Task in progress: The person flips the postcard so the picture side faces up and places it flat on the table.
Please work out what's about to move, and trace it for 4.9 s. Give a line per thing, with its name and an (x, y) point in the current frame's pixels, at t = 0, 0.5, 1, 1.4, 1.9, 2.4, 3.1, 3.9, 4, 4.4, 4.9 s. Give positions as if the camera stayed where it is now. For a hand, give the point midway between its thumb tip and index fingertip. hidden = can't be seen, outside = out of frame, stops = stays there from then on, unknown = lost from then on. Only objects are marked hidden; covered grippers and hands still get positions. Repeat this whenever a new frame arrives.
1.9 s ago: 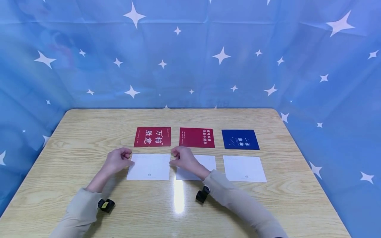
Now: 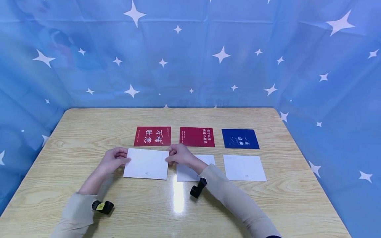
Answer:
white postcard with red Chinese text: (146, 164) (148, 157) (148, 157) (147, 156) (147, 159) (149, 159) (150, 161) (147, 166) stops
right hand: (171, 158) (171, 153) (173, 154) (172, 156) (173, 159) (172, 155) (174, 156) (171, 166) (172, 167) (171, 168) (178, 158)

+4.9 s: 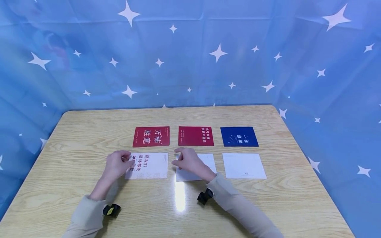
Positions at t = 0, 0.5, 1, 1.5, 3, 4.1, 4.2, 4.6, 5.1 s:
white postcard with red Chinese text: (196, 167) (196, 168) (196, 167) (196, 167) (194, 161) stops
left hand: (136, 159) (160, 153) (181, 159) (183, 161) (181, 155) (179, 158) stops
right hand: (177, 158) (196, 153) (210, 155) (212, 159) (216, 163) (219, 160) stops

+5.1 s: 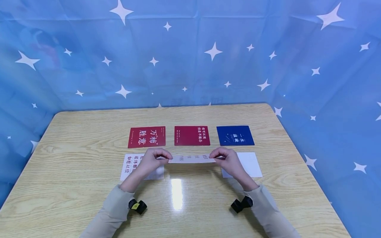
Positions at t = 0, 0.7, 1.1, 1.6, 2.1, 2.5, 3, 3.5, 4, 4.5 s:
white postcard with red Chinese text: (191, 159) (190, 161) (191, 161) (193, 164) (193, 167) stops
left hand: (175, 160) (175, 159) (176, 158) (179, 162) (181, 161) (183, 159) (219, 155) (228, 162) (227, 160) (229, 158)
right hand: (216, 159) (214, 159) (214, 159) (215, 161) (216, 163) (220, 161) (255, 158) (260, 167) (259, 165) (264, 164)

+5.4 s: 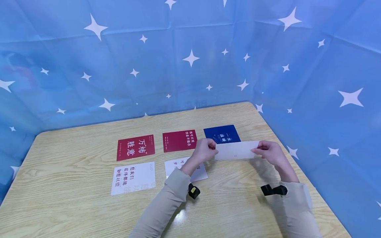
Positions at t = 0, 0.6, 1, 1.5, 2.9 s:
white postcard with red and pale Chinese text: (236, 151) (240, 148) (239, 150) (238, 149) (235, 160)
left hand: (222, 151) (224, 147) (224, 147) (223, 148) (222, 159)
right hand: (260, 150) (263, 148) (260, 149) (260, 147) (253, 156)

